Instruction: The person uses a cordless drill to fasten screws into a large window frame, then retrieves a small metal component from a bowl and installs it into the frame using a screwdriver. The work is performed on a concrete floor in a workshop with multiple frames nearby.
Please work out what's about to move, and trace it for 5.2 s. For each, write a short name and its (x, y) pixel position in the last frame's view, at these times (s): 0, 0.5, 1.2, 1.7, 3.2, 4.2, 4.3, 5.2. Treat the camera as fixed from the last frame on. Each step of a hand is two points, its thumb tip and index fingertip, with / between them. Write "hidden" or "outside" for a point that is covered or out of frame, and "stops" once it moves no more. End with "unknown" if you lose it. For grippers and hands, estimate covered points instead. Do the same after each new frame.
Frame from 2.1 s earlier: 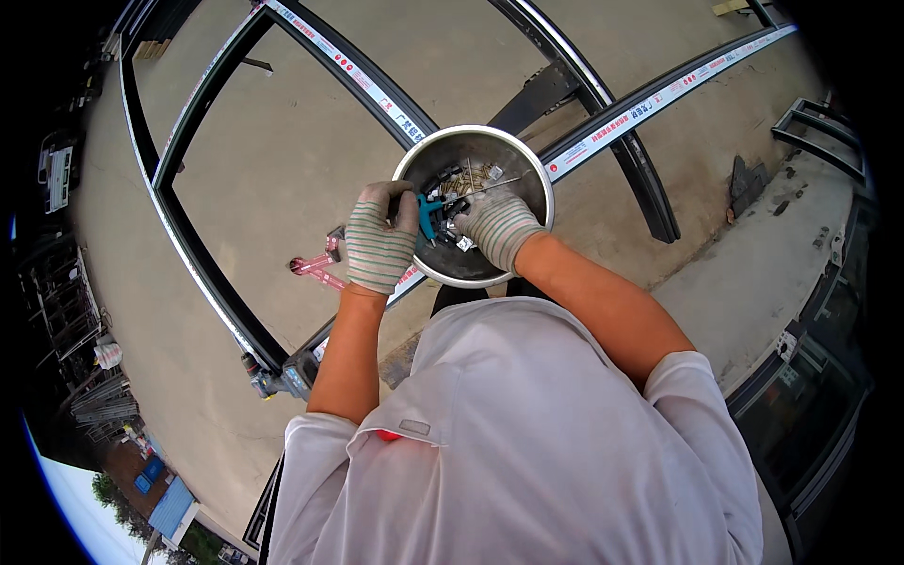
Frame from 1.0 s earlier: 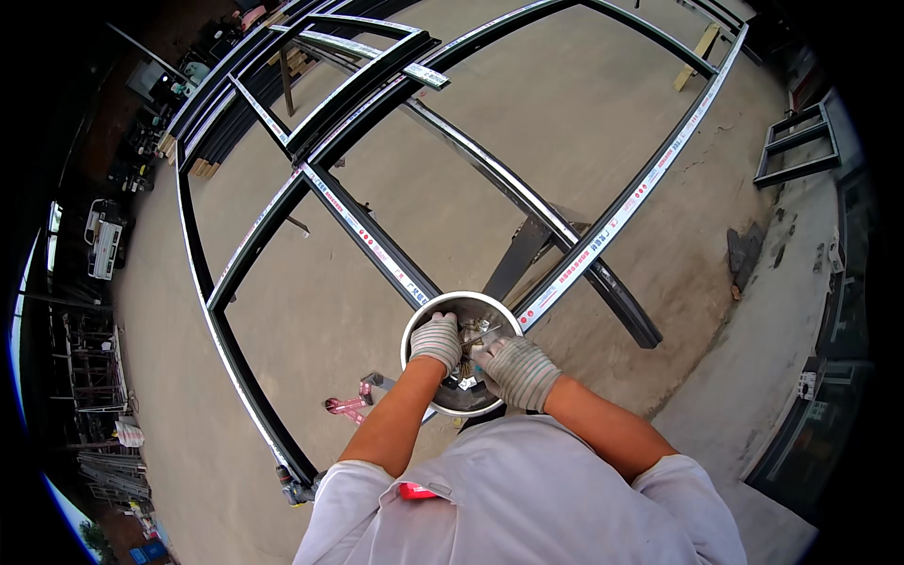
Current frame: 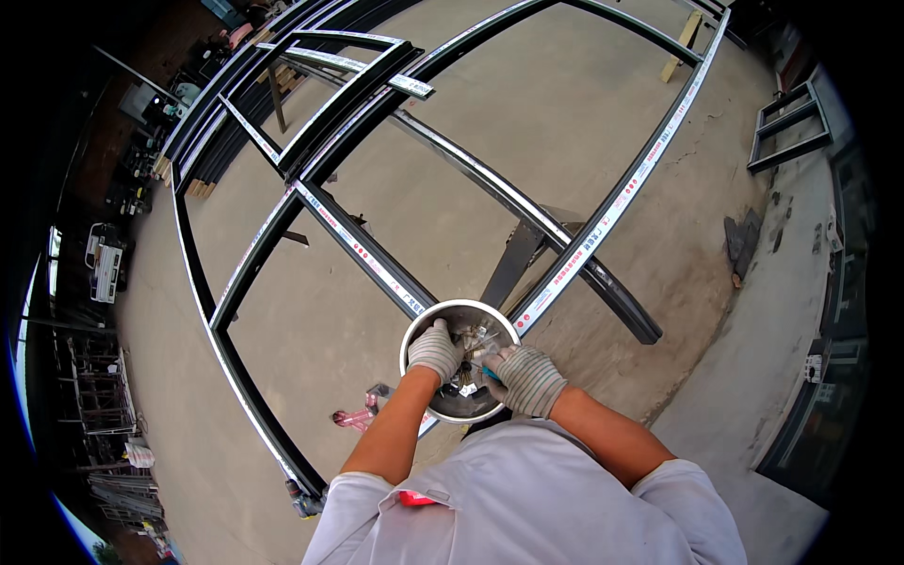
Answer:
teal T-handle hex key: (489, 373) (491, 369) (492, 366) (495, 367) (513, 361) (519, 360) stops
left hand: (462, 343)/(443, 334) (463, 334)/(450, 332) (453, 327)/(449, 336) (451, 331)/(450, 341) (453, 339)/(452, 340) (426, 336)/(433, 340) (428, 334)/(434, 340) (453, 359)/(450, 347)
right hand: (489, 378)/(493, 365) (490, 375)/(494, 364) (490, 374)/(489, 358) (491, 375)/(489, 355) (510, 365)/(510, 353) (515, 365)/(516, 353) (516, 364)/(516, 352) (521, 367)/(523, 351)

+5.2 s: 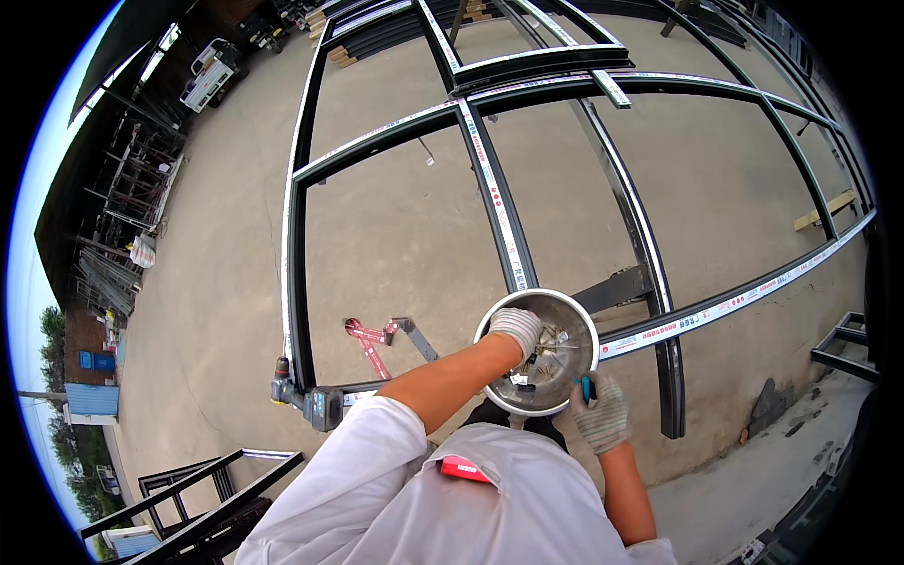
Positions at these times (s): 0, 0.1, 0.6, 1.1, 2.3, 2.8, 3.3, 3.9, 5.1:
left hand: (518, 344)/(521, 331) (518, 344)/(522, 335) (522, 341)/(523, 336) (533, 331)/(527, 326) (538, 351)/(531, 347) (526, 366)/(526, 354) (510, 385)/(513, 372) (514, 374)/(512, 365) (539, 343)/(537, 347)

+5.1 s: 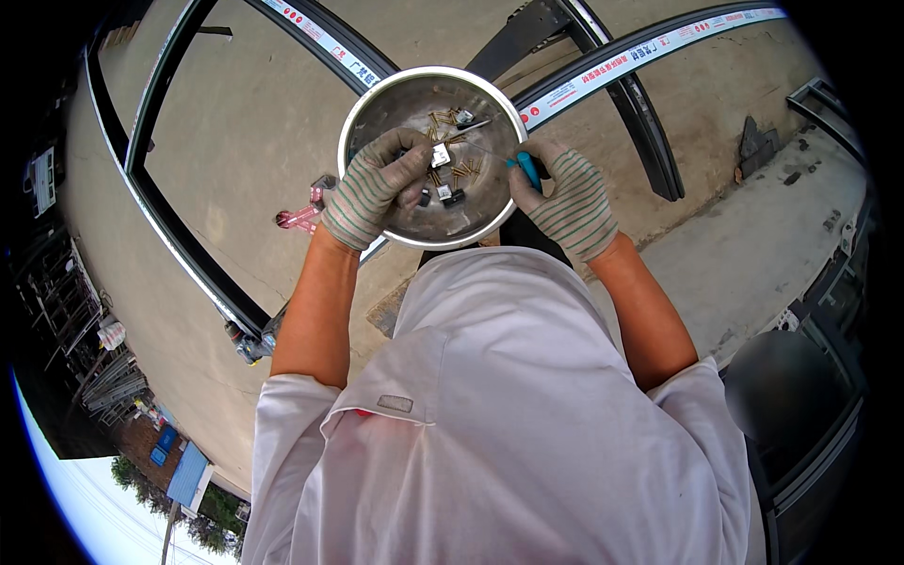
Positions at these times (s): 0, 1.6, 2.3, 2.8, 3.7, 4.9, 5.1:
teal T-handle hex key: (525, 167) (543, 173) (562, 166) (525, 189) (308, 402) (246, 441) (236, 431)
small silver and black metal fitting: hidden hidden (376, 195) (412, 236) (319, 401) hidden hidden
left hand: (425, 148)/(428, 153) (439, 194)/(425, 187) (404, 183)/(402, 182) (400, 259)/(406, 250) (318, 409)/(323, 401) (251, 444)/(253, 435) (238, 435)/(241, 428)
right hand: (516, 172)/(523, 159) (536, 179)/(538, 159) (553, 174)/(555, 158) (526, 189)/(518, 175) (315, 405)/(304, 405) (248, 445)/(247, 440) (236, 437)/(236, 431)

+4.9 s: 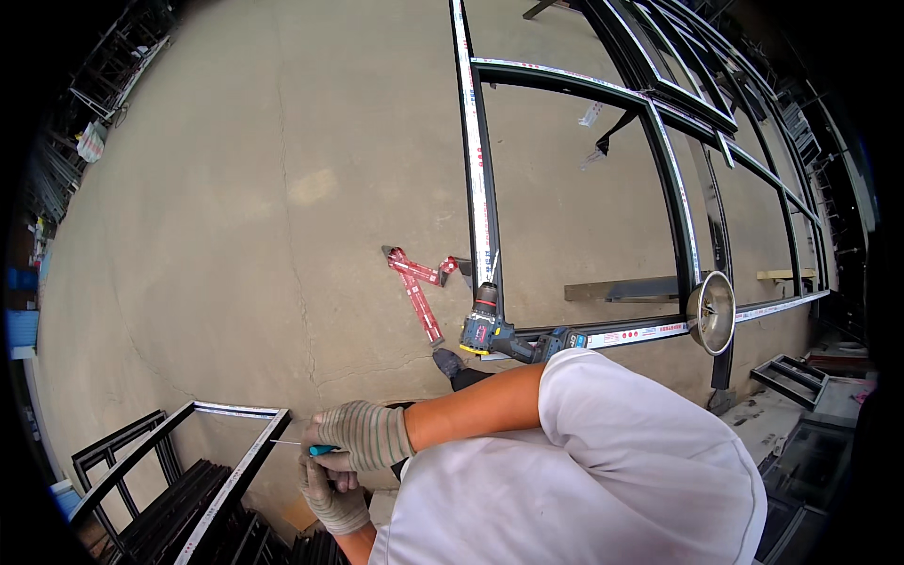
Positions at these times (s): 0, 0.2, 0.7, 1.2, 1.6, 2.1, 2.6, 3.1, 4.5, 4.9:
teal T-handle hex key: (319, 449) (275, 417) (192, 293) (190, 159) (237, 75) outside outside outside outside outside
left hand: (307, 459)/(319, 447) (263, 425)/(275, 419) (179, 306)/(186, 313) (174, 168)/(178, 182) (225, 80)/(226, 92) outside/(299, 5) outside outside outside outside
right hand: (324, 460)/(315, 448) (268, 426)/(267, 417) (181, 303)/(185, 295) (180, 165)/(184, 164) (229, 76)/(232, 75) outside outside outside outside outside

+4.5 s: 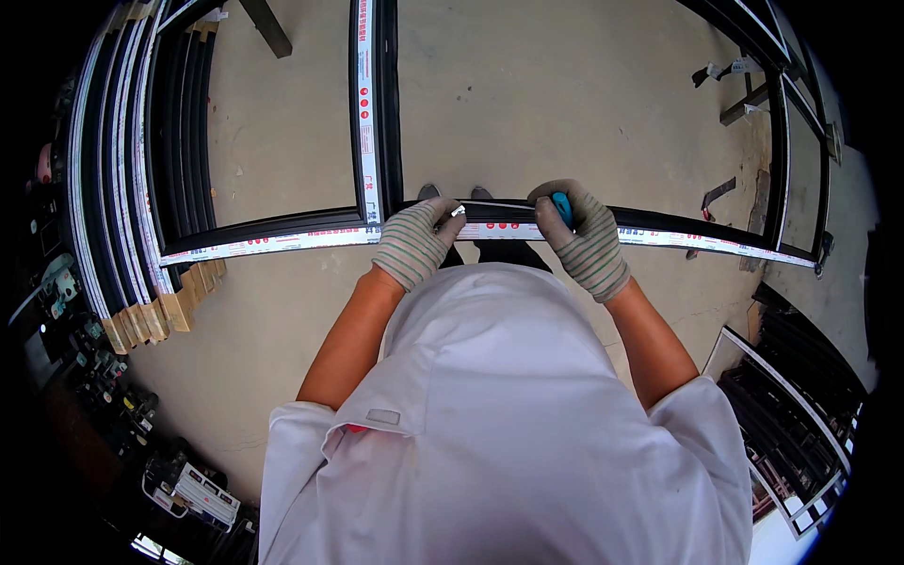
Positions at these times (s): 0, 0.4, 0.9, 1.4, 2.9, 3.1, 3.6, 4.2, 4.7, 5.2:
teal T-handle hex key: (558, 206) (582, 230) (561, 236) (549, 214) (509, 187) (506, 198) (495, 222) (510, 219) (524, 216) (510, 218)
small silver and black metal fitting: (458, 210) (488, 217) (491, 220) (491, 219) (496, 216) stops
left hand: (462, 220)/(453, 208) (491, 223)/(483, 216) (491, 228)/(483, 218) (488, 226)/(485, 215) (489, 220)/(488, 214) stops
right hand: (540, 205)/(535, 201) (568, 223)/(565, 221) (548, 232)/(549, 228) (537, 216)/(542, 209) (507, 192)/(517, 187) (507, 205)/(512, 197) (503, 223)/(508, 213) (513, 232)/(519, 218) (503, 220)/(517, 220) (516, 214)/(520, 206)

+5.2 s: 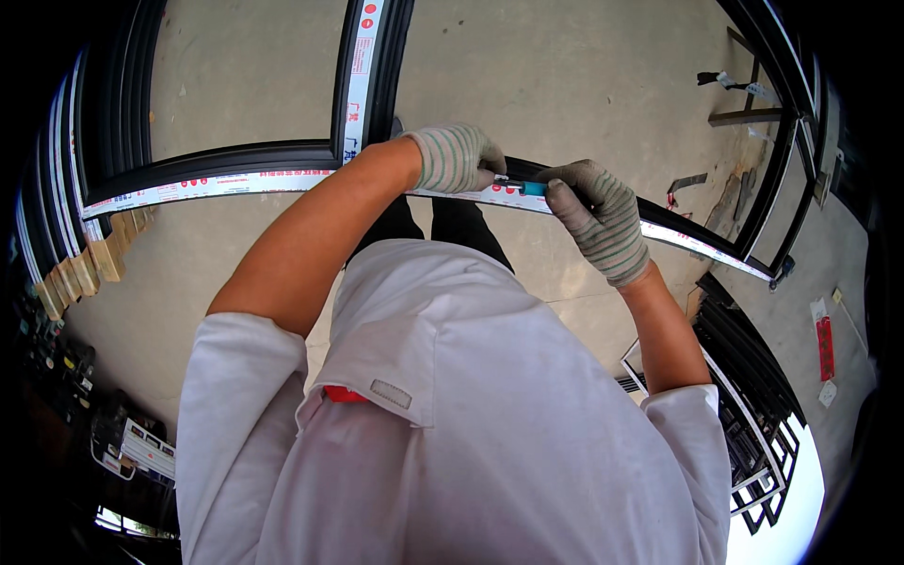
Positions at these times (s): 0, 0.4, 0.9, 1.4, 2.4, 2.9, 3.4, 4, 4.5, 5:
teal T-handle hex key: (533, 188) (551, 200) (555, 176) (539, 191) (546, 169) (535, 189) (544, 162) (541, 167) (538, 171) (522, 181)
left hand: (487, 180)/(492, 174) (483, 178)/(493, 172) (484, 180)/(491, 175) (486, 179)/(491, 172) (485, 178)/(492, 173) (485, 182)/(492, 173) (495, 189)/(487, 173) (501, 182)/(487, 172) stops
right hand: (544, 187)/(545, 175) (549, 171)/(552, 146) (549, 189)/(558, 162) (551, 175)/(547, 178) (550, 185)/(563, 182) (545, 200)/(555, 192) (534, 176)/(549, 181) (538, 175)/(527, 131) (535, 185)/(559, 173) (536, 165)/(523, 164)

